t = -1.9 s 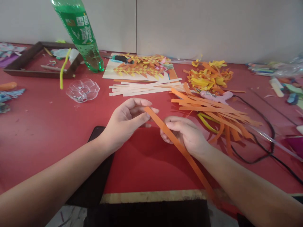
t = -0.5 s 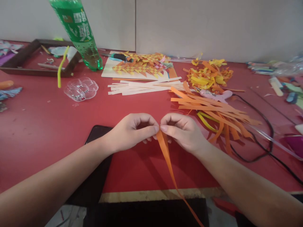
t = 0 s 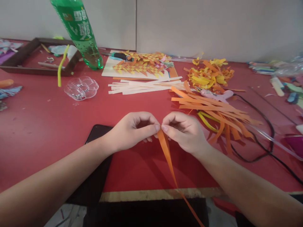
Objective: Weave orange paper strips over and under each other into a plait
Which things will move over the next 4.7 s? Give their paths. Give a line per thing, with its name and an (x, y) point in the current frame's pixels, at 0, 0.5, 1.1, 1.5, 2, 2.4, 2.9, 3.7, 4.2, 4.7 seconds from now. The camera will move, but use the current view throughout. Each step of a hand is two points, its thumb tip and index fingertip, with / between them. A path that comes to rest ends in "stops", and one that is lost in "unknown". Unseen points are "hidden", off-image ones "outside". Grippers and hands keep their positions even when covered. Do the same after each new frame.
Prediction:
long orange paper strip: (172, 173) (173, 170) (174, 167) (172, 169) (172, 168) (174, 163) (175, 163) (170, 166) (172, 165) (164, 163)
right hand: (160, 127)/(165, 130) (161, 125)/(165, 129) (161, 124)/(166, 129) (162, 123)/(164, 129) (162, 123)/(167, 128) (162, 124)/(166, 129) (164, 122)/(169, 130) (163, 125)/(169, 131) (165, 121)/(170, 128) (162, 125)/(166, 131)

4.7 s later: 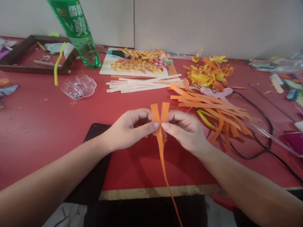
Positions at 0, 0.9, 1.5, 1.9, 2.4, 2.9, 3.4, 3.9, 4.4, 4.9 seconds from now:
long orange paper strip: (162, 161) (166, 158) (165, 154) (166, 152) (166, 147) (164, 146) (164, 143) (164, 141) (164, 137) (161, 136)

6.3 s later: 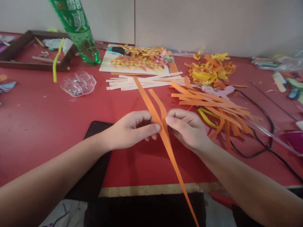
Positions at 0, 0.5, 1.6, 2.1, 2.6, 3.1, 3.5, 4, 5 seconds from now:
long orange paper strip: (163, 132) (162, 128) (162, 129) (163, 130) (161, 127) (159, 122) (157, 117) (155, 116) (157, 116)
left hand: (165, 128)/(162, 132) (163, 123)/(161, 129) (161, 122)/(156, 129) (169, 130)/(159, 136) (160, 119)/(156, 131) (164, 125)/(156, 130) (164, 123)/(161, 134) (166, 124)/(160, 130) (162, 127)/(159, 133)

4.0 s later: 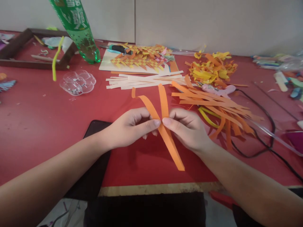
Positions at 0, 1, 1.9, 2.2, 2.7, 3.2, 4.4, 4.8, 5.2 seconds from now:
long orange paper strip: (155, 115) (158, 115) (158, 113) (159, 112) (156, 114) (156, 112) (153, 110) (153, 108) (151, 107)
left hand: (166, 123)/(161, 129) (162, 127)/(159, 133) (163, 126)/(158, 132) (163, 125)/(161, 131) (166, 129)/(162, 137) (162, 123)/(160, 135) (166, 126)/(160, 133) (165, 125)/(156, 131) (166, 129)/(165, 135)
right hand: (159, 121)/(169, 129) (164, 121)/(169, 128) (161, 124)/(167, 131) (161, 124)/(167, 131) (162, 123)/(167, 132) (161, 123)/(168, 131) (164, 116)/(168, 125) (160, 121)/(168, 130) (163, 119)/(168, 126)

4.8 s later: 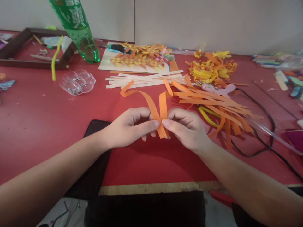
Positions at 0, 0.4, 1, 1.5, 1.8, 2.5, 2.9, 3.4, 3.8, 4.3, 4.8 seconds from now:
long orange paper strip: (153, 107) (151, 107) (152, 104) (148, 103) (152, 110) (150, 100) (148, 98) (141, 106) (143, 102) (155, 144) (152, 145)
left hand: (164, 125)/(156, 131) (165, 129)/(164, 135) (164, 124)/(165, 132) (163, 125)/(157, 133) (164, 133)/(157, 136) (129, 101)/(130, 101) (114, 131)/(112, 116) (113, 123)/(107, 109) (157, 125)/(152, 127) (171, 122)/(161, 119) (160, 93)/(154, 96)
right hand: (160, 120)/(167, 129) (163, 118)/(168, 126) (162, 119)/(166, 127) (170, 112)/(173, 121) (158, 123)/(165, 121) (156, 116)/(159, 111) (156, 115)/(159, 111) (154, 120)/(156, 116) (173, 112)/(175, 108) (170, 86)/(173, 83) (159, 86)/(165, 82)

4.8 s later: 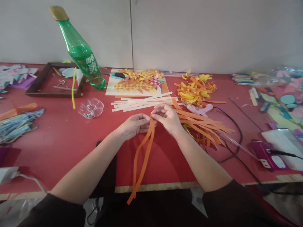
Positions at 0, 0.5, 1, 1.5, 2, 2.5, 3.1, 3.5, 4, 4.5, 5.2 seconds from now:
long orange paper strip: (146, 158) (147, 162) (143, 164) (132, 157) (135, 159) (134, 159) (144, 148) (150, 139) (152, 137) (148, 145) (148, 147)
bunch of orange paper strips: (196, 122) (196, 122) (196, 122) (196, 122) (196, 122) (196, 122) (196, 122) (196, 122) (196, 122) (196, 122) (188, 117)
left hand: (152, 119)/(148, 121) (152, 119)/(148, 120) (151, 119)/(150, 119) (150, 118)/(150, 119) (151, 119)/(149, 120) (152, 119)/(149, 120) (142, 109)/(140, 111) (139, 108)/(138, 109) (135, 107)/(135, 108) (138, 110)/(137, 110) (138, 110)/(137, 111)
right hand: (151, 115)/(156, 109) (152, 113)/(155, 109) (152, 113)/(155, 109) (151, 115)/(154, 109) (151, 114)/(153, 109) (151, 114)/(153, 109) (140, 130)/(143, 129) (142, 136)/(148, 128) (154, 143)/(155, 134) (180, 127)/(183, 108) (180, 120)/(180, 114)

